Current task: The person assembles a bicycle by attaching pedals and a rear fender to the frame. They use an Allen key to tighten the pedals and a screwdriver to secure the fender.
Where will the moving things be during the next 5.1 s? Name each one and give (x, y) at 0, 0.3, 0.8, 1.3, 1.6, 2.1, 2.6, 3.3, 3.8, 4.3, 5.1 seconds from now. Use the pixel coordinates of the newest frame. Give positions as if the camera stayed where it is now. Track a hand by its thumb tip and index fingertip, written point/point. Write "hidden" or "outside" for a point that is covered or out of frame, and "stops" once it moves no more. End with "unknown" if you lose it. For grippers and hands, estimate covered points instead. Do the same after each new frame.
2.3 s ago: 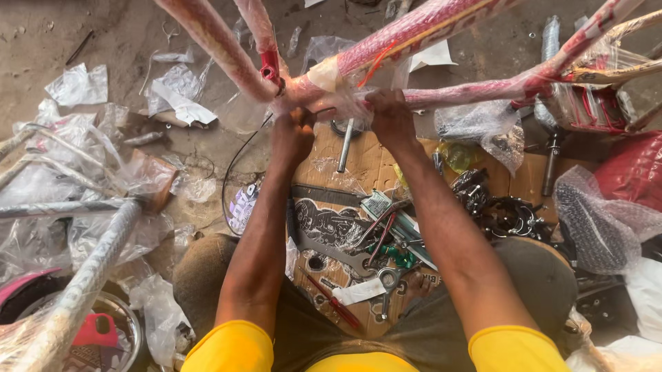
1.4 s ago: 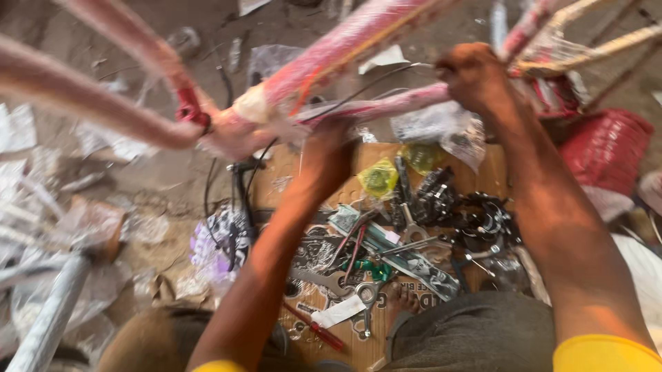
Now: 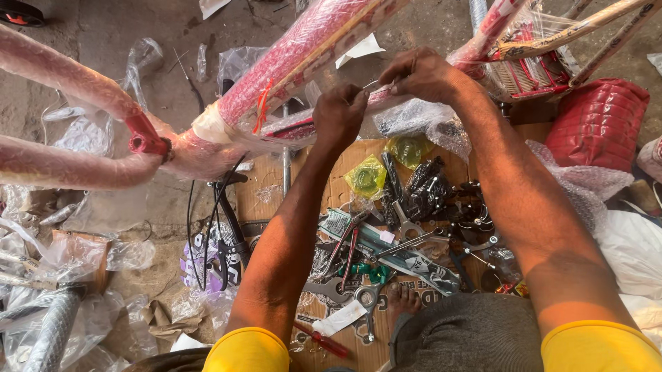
long black brake cable: (305, 121) (306, 119) (310, 118) (312, 118) (328, 109) (318, 116) (363, 96) (378, 89) (381, 89) (379, 89) (386, 89)
left hand: (364, 94)/(362, 96) (363, 93)/(360, 95) (373, 91)/(366, 98) (362, 93)/(365, 92) (385, 80)/(387, 77) (371, 94)/(373, 96) (354, 101)/(356, 103) (369, 98)/(366, 96) (373, 94)/(368, 95) (377, 95)/(368, 100) (388, 93)/(380, 98)
right hand: (391, 89)/(383, 86) (384, 96)/(378, 93) (382, 92)/(378, 92) (440, 45)/(433, 41) (437, 67)/(430, 64) (483, 63)/(483, 64) (477, 65)/(481, 43) (507, 58)/(512, 52) (463, 78)/(460, 79) (450, 96)/(456, 83) (454, 82)/(456, 75)

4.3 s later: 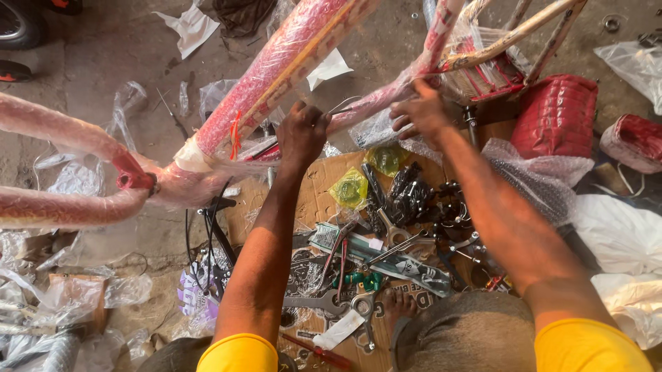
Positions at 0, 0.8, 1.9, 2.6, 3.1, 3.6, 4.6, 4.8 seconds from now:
pink plastic-wrapped bicycle frame: (230, 116) (230, 116) (230, 116) (230, 116) (230, 116) (263, 114) (339, 105) (342, 100)
long black brake cable: (333, 110) (339, 109) (342, 118) (342, 123) (324, 143) (385, 141) stops
black handlebar with brake levers and cable: (220, 238) (220, 238) (220, 238) (220, 238) (220, 238) (220, 238) (287, 267) (292, 270)
left hand: (328, 116)/(321, 121) (338, 113)/(332, 118) (324, 136)/(321, 138) (343, 143)/(340, 137) (253, 220)/(253, 200) (120, 175)/(114, 154) (217, 151)/(222, 145) (215, 144)/(229, 136)
right hand: (397, 110)/(402, 97) (398, 97)/(400, 90) (490, 60)/(480, 64) (527, 67)/(529, 76) (416, 103)/(427, 105) (350, 35)/(335, 55) (424, 18)/(426, 34) (431, 15)/(418, 38)

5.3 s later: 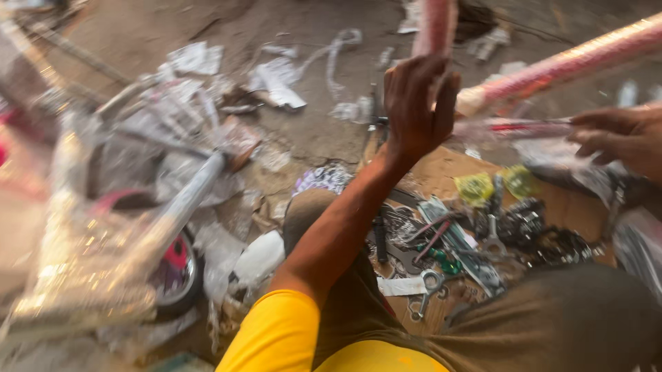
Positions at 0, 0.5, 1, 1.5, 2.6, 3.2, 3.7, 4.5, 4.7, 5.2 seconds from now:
pink plastic-wrapped bicycle frame: (512, 88) (487, 114) stops
black caliper brake: hidden hidden hidden (585, 279) (620, 250) (484, 172) (415, 152) (421, 189) (437, 167) (417, 163)
left hand: (451, 72)/(441, 58) (551, 177)/(554, 171) outside (589, 215)/(588, 215) (631, 213)/(619, 213) (464, 154)/(479, 143) (426, 160)/(429, 154) (437, 185)/(446, 180) (431, 173)/(447, 157) (424, 173)/(434, 142)
right hand: (583, 133)/(575, 122) outside/(661, 236) outside (541, 287)/(552, 287) outside (513, 184)/(516, 183) (433, 179)/(439, 170) (442, 268)/(441, 268) (445, 264)/(447, 260) (444, 259)/(445, 253)

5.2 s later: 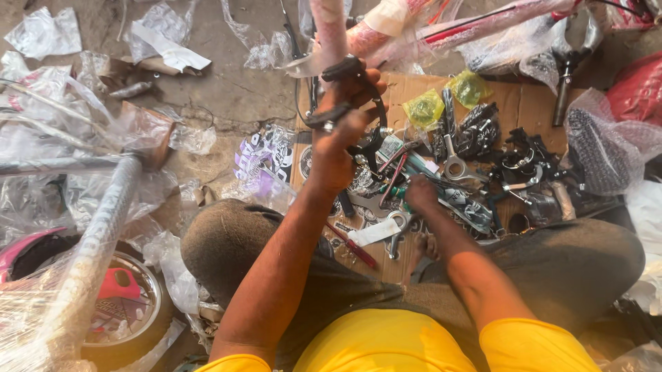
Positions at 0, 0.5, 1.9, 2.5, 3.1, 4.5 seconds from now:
black caliper brake: (352, 98) (360, 107) (366, 84) (357, 83) (370, 68) (362, 67)
small silver nut and washers: (414, 186) (403, 128) (396, 112) (385, 108) (395, 107) (403, 121)
left hand: (360, 114)/(363, 67) (381, 136)/(380, 82) (397, 121)/(379, 59) (392, 119)/(372, 57) (386, 93)/(393, 40) (412, 84)/(371, 43)
right hand: (409, 182)/(408, 175) (414, 129)/(406, 122) (397, 118)/(400, 114) (386, 111)/(390, 115) (409, 117)/(405, 107) (407, 115)/(405, 109)

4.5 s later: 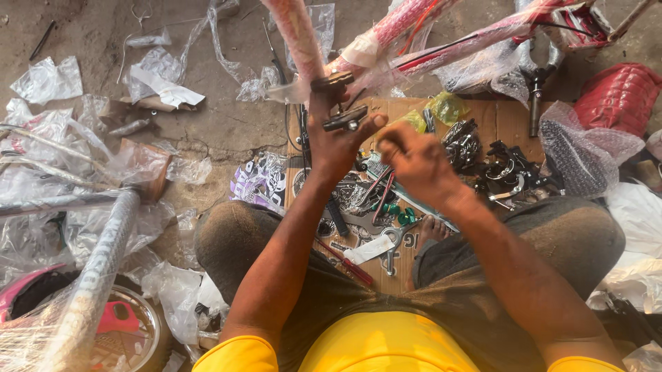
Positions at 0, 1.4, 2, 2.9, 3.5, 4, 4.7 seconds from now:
black caliper brake: (339, 103) (372, 116) (385, 120) (377, 101) (378, 108) (362, 97) (362, 95)
small silver nut and washers: (381, 150) (378, 171) (380, 176) (382, 141) (392, 132) (415, 118) (385, 134)
left hand: (383, 119)/(345, 83) (416, 138)/(361, 77) (428, 147)/(369, 77) (396, 110)/(395, 100) (405, 104)/(402, 107) (408, 99)/(374, 105) (403, 98)/(379, 95)
right hand: (384, 144)/(381, 139) (381, 176)/(375, 168) (380, 176)/(374, 177) (385, 161)/(379, 135) (399, 139)/(398, 137) (415, 133)/(415, 128) (392, 135)/(390, 143)

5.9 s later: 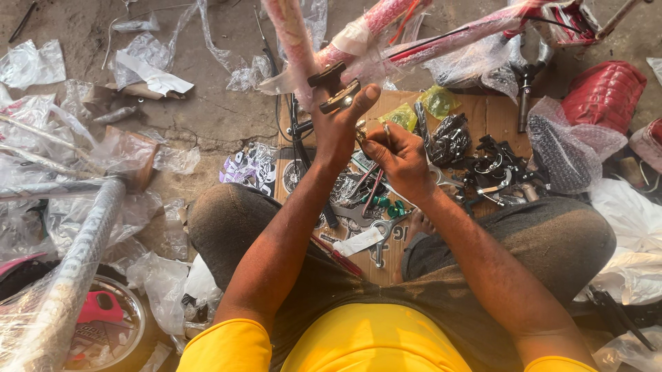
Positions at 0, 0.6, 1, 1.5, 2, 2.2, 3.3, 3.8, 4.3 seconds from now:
black caliper brake: (337, 95) (312, 102) (194, 116) (152, 128) (192, 91) (193, 87) (293, 117) (311, 112) (300, 116)
small silver nut and washers: (361, 134) (360, 160) hidden hidden hidden hidden hidden hidden hidden
black handlebar with brake levers and cable: (300, 147) (300, 147) (300, 147) (300, 147) (294, 119) (290, 122) (296, 150) stops
left hand: (374, 91)/(349, 77) (331, 92)/(329, 84) (187, 100)/(198, 83) (152, 125)/(142, 98) (189, 71)/(196, 69) (186, 55)/(215, 67) (300, 102)/(313, 98) (329, 104)/(334, 102) (304, 104)/(318, 98)
right hand: (367, 144)/(366, 145) (369, 177)/(360, 164) (360, 161)/(351, 153) (249, 111)/(253, 113) (240, 86)/(244, 84) (240, 92)/(242, 90) (294, 138)/(286, 131) (353, 97)/(348, 87) (373, 70)/(379, 60)

